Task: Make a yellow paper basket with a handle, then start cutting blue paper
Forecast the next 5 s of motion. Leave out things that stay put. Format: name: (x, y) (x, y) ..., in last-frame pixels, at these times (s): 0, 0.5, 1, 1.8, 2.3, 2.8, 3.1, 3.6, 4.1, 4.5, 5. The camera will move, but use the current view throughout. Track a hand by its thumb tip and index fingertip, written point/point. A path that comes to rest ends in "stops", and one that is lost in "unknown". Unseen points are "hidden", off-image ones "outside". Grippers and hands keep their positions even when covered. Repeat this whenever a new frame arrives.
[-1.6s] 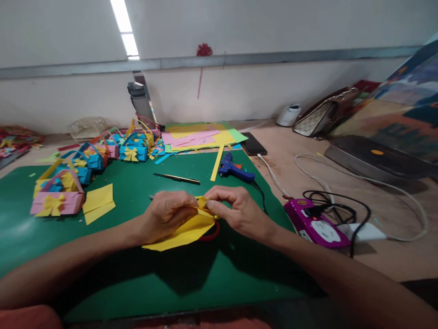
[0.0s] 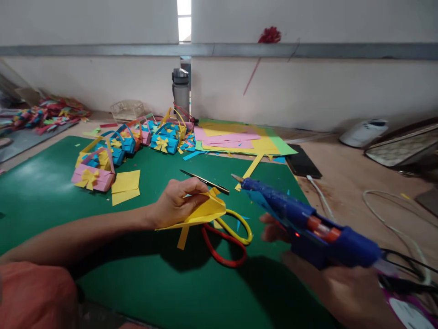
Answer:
yellow folded paper basket: (201, 212) (203, 218) (203, 219) (202, 217) (206, 267) (211, 260) (210, 264) (212, 266) (211, 275) stops
blue hot glue gun: (311, 230) (278, 247) (274, 245) (284, 220) (267, 178) (263, 191) stops
left hand: (209, 194)/(207, 196) (211, 197)/(211, 200) (211, 197)/(210, 199) (211, 196)/(209, 199) (217, 234)/(215, 241) (221, 225)/(224, 229) (222, 231)/(224, 233) (227, 243)/(230, 245) (225, 242)/(225, 249) (226, 241)/(227, 248) (230, 244)/(231, 246)
right hand: (273, 243)/(268, 223) (266, 259)/(262, 225) (268, 260)/(260, 224) (269, 226)/(266, 196) (282, 196)/(271, 180) (242, 237)/(235, 239) (238, 239)/(231, 241) (239, 241)/(231, 242) (238, 246)/(232, 249) (239, 245)/(234, 249) (240, 241)/(233, 244)

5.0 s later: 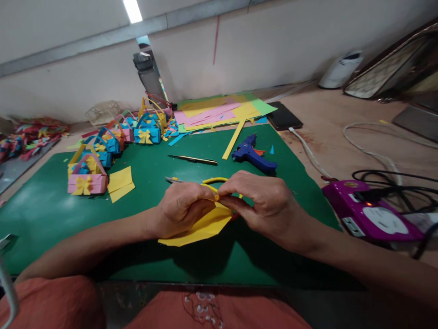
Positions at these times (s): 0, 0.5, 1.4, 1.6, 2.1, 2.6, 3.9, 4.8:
yellow folded paper basket: (204, 224) (202, 232) (201, 216) (202, 208) (202, 203) (207, 207) (179, 102) (182, 126)
left hand: (214, 198)/(216, 199) (217, 201)/(218, 200) (197, 184)/(205, 182) (188, 177)/(196, 178) (184, 173)/(188, 179) (189, 177)/(185, 185) (158, 100)/(163, 101) (176, 122)/(167, 130)
right hand: (223, 194)/(219, 199) (226, 197)/(221, 207) (235, 193)/(225, 194) (241, 193)/(225, 190) (236, 181)/(227, 181) (242, 183)/(233, 183) (196, 87)/(201, 102) (193, 106)/(197, 117)

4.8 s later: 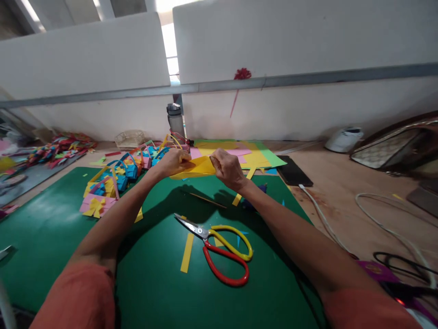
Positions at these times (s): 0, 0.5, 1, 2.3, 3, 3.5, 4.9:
yellow folded paper basket: (197, 167) (196, 172) (212, 209) (205, 212) (209, 208) (211, 211) (225, 227)
left hand: (192, 162)/(183, 167) (194, 167)/(182, 165) (203, 199)/(193, 202) (196, 198)/(189, 201) (198, 189)/(198, 192) (190, 173)/(186, 181) (218, 203)/(220, 203)
right hand: (211, 155)/(212, 163) (214, 158)/(219, 169) (232, 198)/(232, 209) (226, 207)/(222, 212) (232, 205)/(229, 210) (242, 217)/(248, 236) (242, 273)/(247, 279)

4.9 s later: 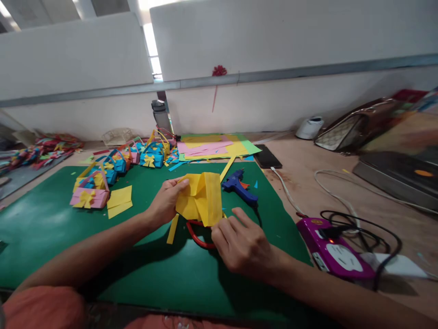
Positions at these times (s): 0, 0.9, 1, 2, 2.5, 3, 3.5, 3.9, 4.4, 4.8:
yellow folded paper basket: (201, 198) (192, 220) (190, 220) (187, 222) (187, 224) (193, 199) (198, 187) (193, 192) stops
blue hot glue gun: (238, 186) (231, 181) (232, 180) hidden hidden hidden hidden (225, 204) stops
left hand: (195, 180)/(199, 182) (185, 196)/(194, 200) (184, 195)/(193, 199) (182, 202)/(177, 213) (183, 202)/(175, 212) (182, 186)/(187, 196) (190, 178)/(199, 174) (190, 177)/(201, 182) (191, 180)/(201, 184) (191, 179)/(199, 186)
right hand: (213, 230)/(219, 236) (241, 190)/(235, 180) (242, 189)/(238, 178) unknown

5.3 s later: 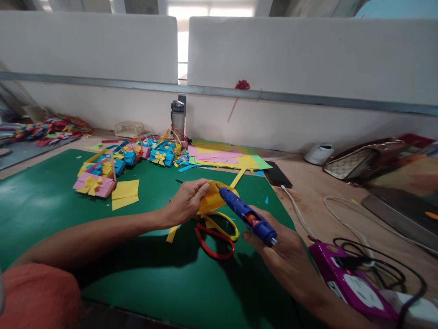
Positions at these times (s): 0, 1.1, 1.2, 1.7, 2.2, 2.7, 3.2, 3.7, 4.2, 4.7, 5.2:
yellow folded paper basket: (211, 198) (212, 199) (212, 197) (204, 177) (204, 177) (207, 184) (216, 223) (209, 250) (208, 274) (210, 282) (206, 281)
blue hot glue gun: (248, 217) (248, 215) (251, 213) (256, 189) (250, 205) (258, 211) stops
long yellow paper strip: (237, 177) (237, 177) (237, 177) (237, 177) (237, 177) (230, 189) (251, 150) (254, 187) (250, 196) (256, 192) (274, 187)
left hand: (211, 183)/(216, 194) (210, 187)/(211, 194) (209, 187)/(212, 192) (194, 164)/(196, 169) (194, 163)/(197, 167) (199, 168)/(201, 172) (214, 188)/(213, 193) (212, 219)/(209, 228) (216, 240)/(211, 247) (216, 243)/(212, 248) (218, 238)/(213, 242)
right hand: (246, 228)/(239, 205) (247, 227)/(239, 205) (247, 223)/(242, 203) (271, 200)/(266, 182) (257, 212)/(255, 202) (230, 186)/(229, 178) (243, 154)/(236, 161) (243, 186)/(244, 195) (241, 194)/(242, 203) (229, 226)/(223, 203) (225, 218)/(227, 222)

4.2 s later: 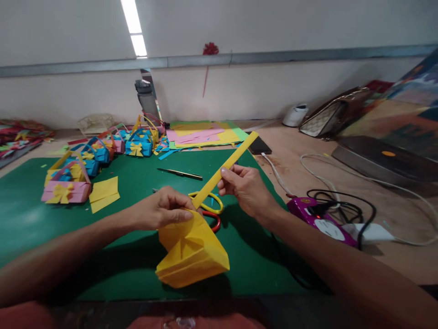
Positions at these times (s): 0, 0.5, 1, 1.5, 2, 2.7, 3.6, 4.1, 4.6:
yellow folded paper basket: (192, 249) (194, 256) (189, 256) (202, 232) (203, 232) (203, 236) stops
long yellow paper strip: (226, 168) (218, 167) (230, 160) hidden (216, 157) (205, 157) (211, 158) (220, 158) (231, 161)
left hand: (195, 217)/(195, 224) (196, 220)/(195, 225) (196, 216)/(195, 220) (197, 202)/(198, 211) (201, 201)/(198, 209) (201, 201)/(199, 210) (202, 208)/(198, 213) (203, 207)/(200, 213) (205, 209)/(204, 212)
right hand: (217, 168)/(220, 177) (206, 201)/(200, 180) (202, 195)/(206, 199) (210, 182)/(212, 188) (202, 193)/(207, 195) (201, 195)/(207, 199) (201, 198)/(206, 203) (201, 201)/(200, 203) (199, 200)/(201, 204)

